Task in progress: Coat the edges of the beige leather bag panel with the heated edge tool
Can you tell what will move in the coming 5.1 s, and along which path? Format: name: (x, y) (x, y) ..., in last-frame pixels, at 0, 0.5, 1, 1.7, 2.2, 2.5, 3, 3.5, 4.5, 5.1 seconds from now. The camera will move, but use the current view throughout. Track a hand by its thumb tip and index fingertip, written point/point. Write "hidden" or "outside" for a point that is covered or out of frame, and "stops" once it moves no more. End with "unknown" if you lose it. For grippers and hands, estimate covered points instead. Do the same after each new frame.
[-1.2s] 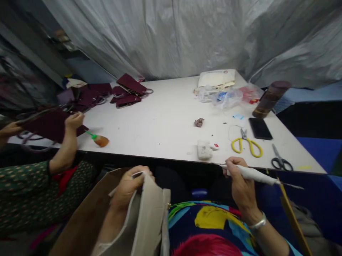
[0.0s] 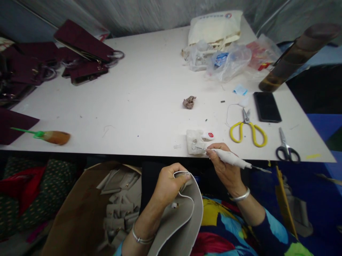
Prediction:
beige leather bag panel: (182, 217) (181, 219) (184, 226) (188, 225) (174, 218) (174, 218) (174, 223) (176, 227) (176, 234) (173, 251)
white wrapped edge tool: (231, 159) (230, 158) (229, 167) (223, 166) (238, 157) (232, 155) (237, 163) (219, 163) (221, 220) (230, 203)
left hand: (190, 176)/(188, 178) (191, 176)/(191, 176) (194, 180)/(194, 180) (197, 185)/(197, 186) (185, 176)/(182, 175) (185, 176)/(183, 175) (187, 177)/(184, 176) (189, 181)/(187, 178) (191, 181)/(186, 179) (185, 187)/(182, 186)
right hand: (208, 150)/(208, 152) (208, 150)/(209, 152) (206, 166)/(206, 172) (203, 167)/(206, 177) (216, 147)/(214, 151) (211, 147)/(210, 151) (211, 151)/(210, 155) (196, 166)/(199, 173) (195, 197)/(199, 200) (204, 184)/(201, 178)

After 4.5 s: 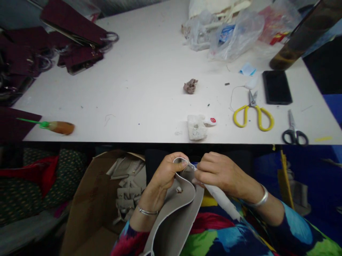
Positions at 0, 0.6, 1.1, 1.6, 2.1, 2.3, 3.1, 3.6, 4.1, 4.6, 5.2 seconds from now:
beige leather bag panel: (177, 210) (175, 223) (117, 249) (123, 202) (124, 195) (127, 195) (135, 187) (126, 191) (118, 225) (137, 216) (121, 249)
white wrapped edge tool: (220, 198) (229, 183) (237, 200) (203, 220) (166, 195) (158, 206) (164, 195) (163, 197) (162, 206) (173, 198) (169, 215)
left hand: (192, 164)/(187, 163) (185, 169)/(182, 169) (102, 174)/(104, 170) (65, 196)/(62, 196) (86, 195)/(85, 191) (91, 195)/(91, 190) (106, 196)/(106, 192) (97, 202)/(95, 199) outside/(84, 255) (119, 248)/(116, 250) (86, 243)/(87, 235)
right hand: (195, 178)/(199, 181) (204, 166)/(201, 161) (203, 177)/(205, 173) (173, 202)/(174, 194) (153, 187)/(151, 181) (140, 206)/(149, 187) (157, 186)/(152, 185) (158, 187)/(150, 186) (147, 199)/(144, 189) (152, 194)/(157, 180) (147, 207)/(148, 199)

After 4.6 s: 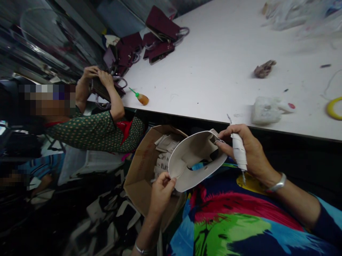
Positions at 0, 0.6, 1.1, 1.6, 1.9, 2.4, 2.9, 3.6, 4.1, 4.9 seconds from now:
beige leather bag panel: (197, 161) (192, 169) (194, 165) (190, 163) (185, 154) (229, 154) (238, 152) (237, 154) (238, 159) (242, 164)
white wrapped edge tool: (239, 151) (236, 160) (234, 143) (245, 146) (306, 146) outside (335, 121) (322, 121) (321, 115) (311, 118)
left hand: (176, 179)/(173, 181) (170, 157)/(169, 154) (214, 139)/(221, 131) (200, 128)/(195, 128) (190, 114)/(183, 115) (249, 131)/(242, 131) (259, 130)/(252, 132) (259, 131)/(253, 133) (263, 137)/(258, 138) (264, 140)/(261, 141)
right hand: (218, 144)/(223, 137) (215, 150)/(217, 144) (220, 133)/(222, 131) (227, 133)/(230, 128) (275, 129)/(261, 127) (303, 113)/(299, 116) (292, 109)/(290, 114) (286, 112)/(284, 115) (285, 113)/(279, 124) (277, 119)/(276, 128)

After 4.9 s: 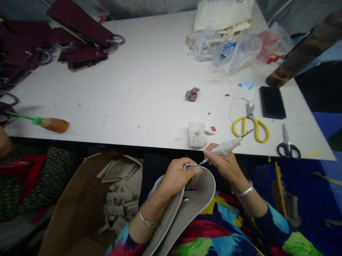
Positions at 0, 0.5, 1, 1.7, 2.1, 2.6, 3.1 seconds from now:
beige leather bag panel: (184, 206) (185, 205) (182, 202) (177, 198) (177, 201) (180, 204) (180, 204)
white wrapped edge tool: (224, 149) (228, 159) (239, 150) (231, 148) (230, 150) (224, 148) (219, 149)
left hand: (200, 170)/(198, 170) (198, 170)/(196, 171) (194, 166)/(190, 167) (190, 161)/(184, 159) (191, 162)/(186, 161) (194, 164)/(189, 164) (194, 163)/(189, 163)
right hand: (204, 151)/(206, 158) (205, 156)/(207, 165) (215, 143)/(213, 150) (209, 139)/(209, 143) (210, 141)/(209, 145) (203, 148)/(204, 156) (199, 150)/(200, 157)

